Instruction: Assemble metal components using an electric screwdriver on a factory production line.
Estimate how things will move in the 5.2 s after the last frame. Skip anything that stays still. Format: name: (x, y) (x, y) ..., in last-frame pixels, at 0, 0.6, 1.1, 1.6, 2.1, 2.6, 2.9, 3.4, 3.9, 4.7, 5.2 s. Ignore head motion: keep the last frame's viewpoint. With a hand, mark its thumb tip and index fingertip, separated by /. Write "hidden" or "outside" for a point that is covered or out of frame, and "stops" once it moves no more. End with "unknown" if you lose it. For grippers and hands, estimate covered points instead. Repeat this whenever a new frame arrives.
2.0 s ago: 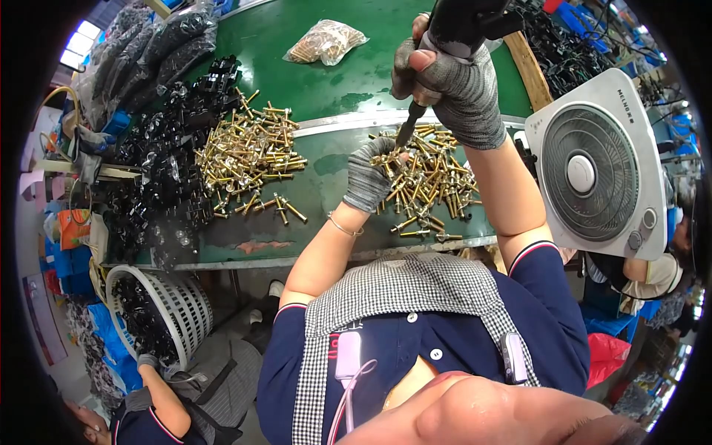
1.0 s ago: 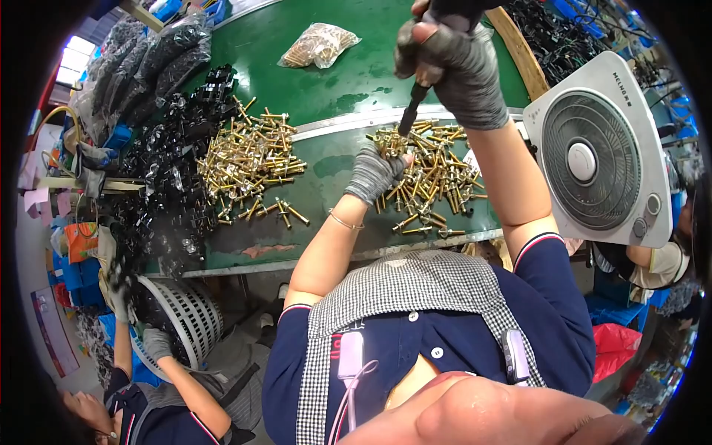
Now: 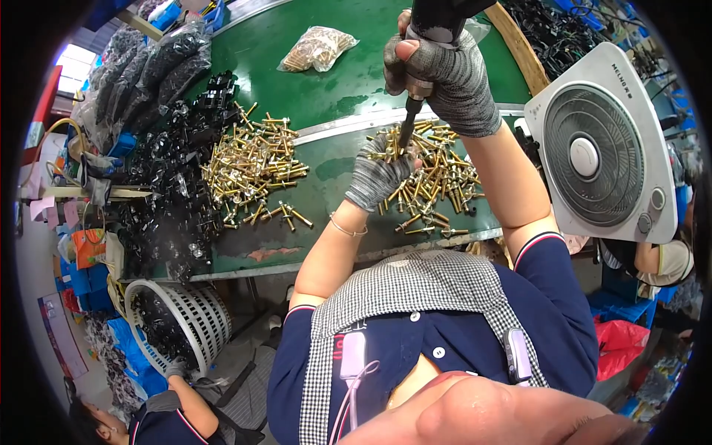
black electric screwdriver: (429, 39) (425, 38) (433, 34) (431, 39) (423, 45) (414, 28) stops
handful of brass bolts: (385, 151) (389, 154) (387, 159) (386, 156) (384, 156) (378, 163) (378, 173) (384, 187) (380, 186) (388, 185) (382, 182)
left hand: (426, 163)/(408, 148) (417, 158)/(403, 147) (419, 164)/(408, 155) (420, 158)/(409, 153) (422, 156)/(410, 149) (409, 164)/(404, 156) (406, 175)/(404, 158) (409, 187)/(403, 179) (407, 189)/(398, 179) (414, 195)/(406, 166) (411, 191)/(409, 178)
right hand: (399, 37)/(406, 35) (395, 36)/(401, 37) (401, 27)/(406, 26) (399, 50)/(397, 28) (387, 55)/(389, 36) (406, 137)/(411, 118) (412, 150)/(422, 147) (407, 170)/(419, 173) (418, 182)/(419, 174) (425, 187)/(418, 164) (429, 189)/(419, 175)

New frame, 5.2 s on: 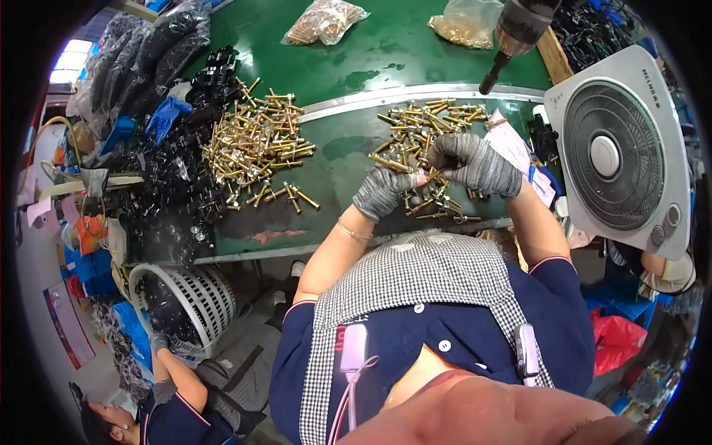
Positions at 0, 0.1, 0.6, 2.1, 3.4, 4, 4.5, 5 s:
handful of brass bolts: (394, 165) (392, 162) (389, 171) (366, 170) (391, 222) (355, 205) (360, 205) (363, 205)
left hand: (425, 177)/(423, 161) (420, 174)/(420, 164) (424, 180)/(418, 166) (396, 160)/(404, 170) (406, 231)/(409, 222) (375, 205)/(382, 203) stops
right hand: (445, 176)/(435, 160) (449, 175)/(439, 161) (413, 156)/(411, 148) (438, 169)/(435, 160) (405, 214)/(406, 205) (441, 156)/(441, 145) (440, 168)/(436, 157) (470, 147)/(467, 138)

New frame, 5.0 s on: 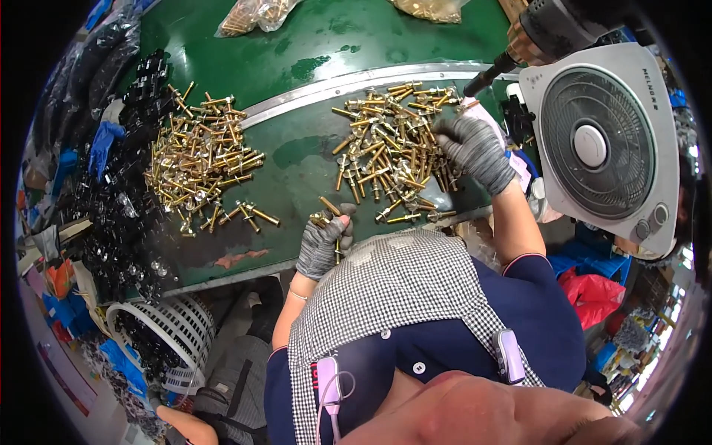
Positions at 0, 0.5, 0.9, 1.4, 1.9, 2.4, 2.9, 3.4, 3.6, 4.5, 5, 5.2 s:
handful of brass bolts: (326, 214) (330, 214) (374, 224) (380, 230) (367, 228) (326, 211) (313, 216) (273, 196) (304, 189) (313, 198) stops
pile of brass bolts: (398, 147) (397, 148) (404, 142) (404, 142) (404, 142) (399, 144) (404, 142) (404, 149) (404, 150) (409, 136) (398, 137) (393, 160)
left hand: (345, 216)/(351, 209) (352, 215)/(357, 215) (396, 219)/(391, 206) (395, 227)/(390, 217) (388, 222)/(383, 217) (349, 209)/(355, 208) (333, 213)/(338, 211) (289, 189)/(288, 180) (312, 186)/(309, 179) (324, 197)/(326, 189) (327, 194)/(328, 186) (326, 191)/(327, 184)
right hand: (442, 137)/(438, 127) (412, 173)/(416, 160) (406, 210)/(408, 202) (408, 214)/(405, 200) (421, 212)/(415, 196) (392, 167)/(386, 142) (413, 218)/(401, 206) (440, 213)/(439, 195) (435, 219)/(433, 207) (367, 193)/(354, 160) (386, 196)/(380, 169) (367, 144)/(366, 134)

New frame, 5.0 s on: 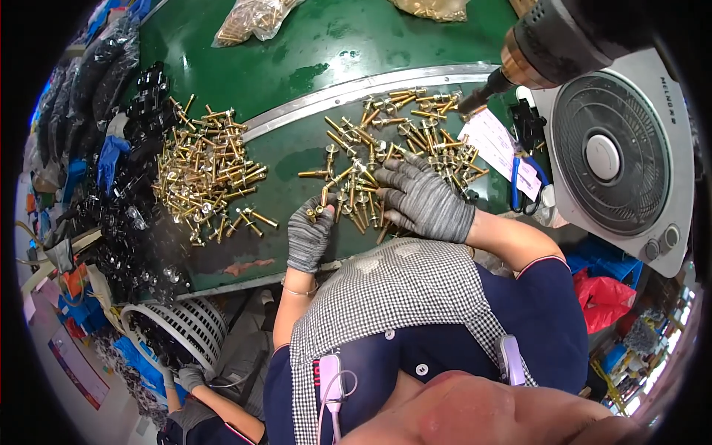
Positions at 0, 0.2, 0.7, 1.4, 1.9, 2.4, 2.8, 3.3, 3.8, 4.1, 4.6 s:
black electric screwdriver: (556, 42) (556, 42) (556, 42) (556, 42) outside (417, 7) (409, 4) (420, 0) outside outside (410, 3)
handful of brass bolts: (318, 207) (317, 206) (329, 209) (352, 178) (360, 165) (344, 166) (349, 167) (348, 162) (354, 158) (359, 148) (358, 152)
pile of brass bolts: (400, 150) (396, 173) (408, 187) stops
left hand: (331, 206)/(332, 198) (331, 204)/(331, 196) (343, 202)/(342, 195) (368, 175)/(370, 169) (379, 159)/(379, 153) (362, 157)/(362, 151) (370, 159)/(369, 156) (374, 152)/(368, 148) (381, 148)/(376, 144) (373, 144)/(374, 141) (377, 150)/(369, 150)
right hand: (389, 210)/(383, 182) (370, 156)/(369, 145) (361, 182)/(342, 173) (470, 138)/(485, 74) (343, 121)/(301, 8) (307, 112)/(304, 20) (297, 132)/outside (381, 60)/outside (384, 53)/outside (369, 49)/outside (372, 72)/outside

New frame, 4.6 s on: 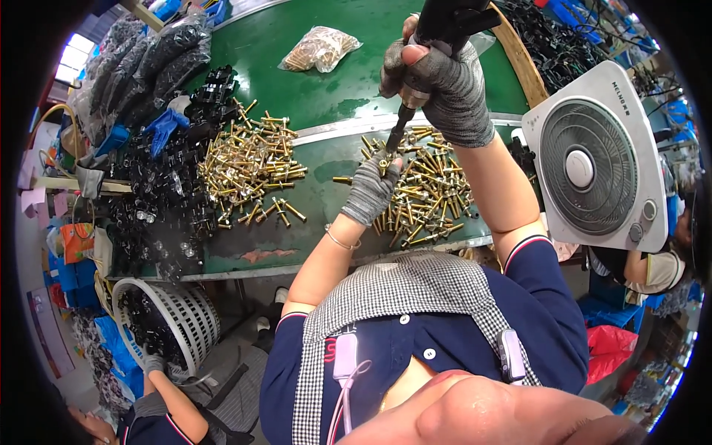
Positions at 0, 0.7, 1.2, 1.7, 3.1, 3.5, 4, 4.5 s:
black electric screwdriver: (432, 50) (416, 52) (427, 46) (424, 47) (407, 40) (420, 27) (420, 27) (474, 55)
brass bolt: hidden hidden hidden hidden hidden hidden (412, 164) (387, 176)
left hand: (400, 160)/(393, 163) (395, 149)/(391, 146) (396, 154)/(394, 154) (397, 151)/(394, 146) (388, 145)/(389, 134) (358, 134)/(394, 139) (409, 174)/(407, 156) (390, 179)/(394, 177)
right hand: (415, 58)/(400, 31) (402, 63)/(392, 34) (411, 49)/(408, 29) (409, 50)/(406, 28) (384, 72)/(390, 49) (385, 187)/(391, 165) (417, 160)/(418, 151) (481, 66)/(473, 32)

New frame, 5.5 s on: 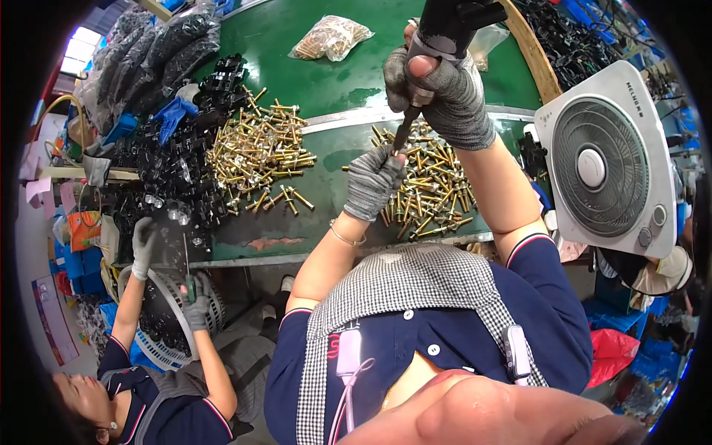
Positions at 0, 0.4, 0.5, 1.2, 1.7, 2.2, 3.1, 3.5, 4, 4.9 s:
black electric screwdriver: (436, 50) (429, 51) (398, 40) stops
small bunch of brass bolts: hidden hidden hidden hidden hidden hidden (293, 238) (294, 237) (290, 238) (272, 251)
left hand: (401, 154)/(405, 158) (411, 157)/(405, 141) (385, 168)/(375, 151) (303, 210)/(290, 207) (308, 223)/(299, 221) (304, 223)/(297, 222) (309, 240)/(304, 217) (309, 236)/(303, 217) (306, 240)/(317, 242) (282, 242)/(299, 243)
right hand: (418, 69)/(400, 31) (414, 96)/(408, 64) (422, 137)/(423, 117) (295, 196)/(294, 184) (301, 190)/(301, 184) (308, 214)/(300, 210) (291, 243)/(281, 234) (291, 237)/(282, 229) (273, 206)/(272, 200) (268, 208)/(268, 205)

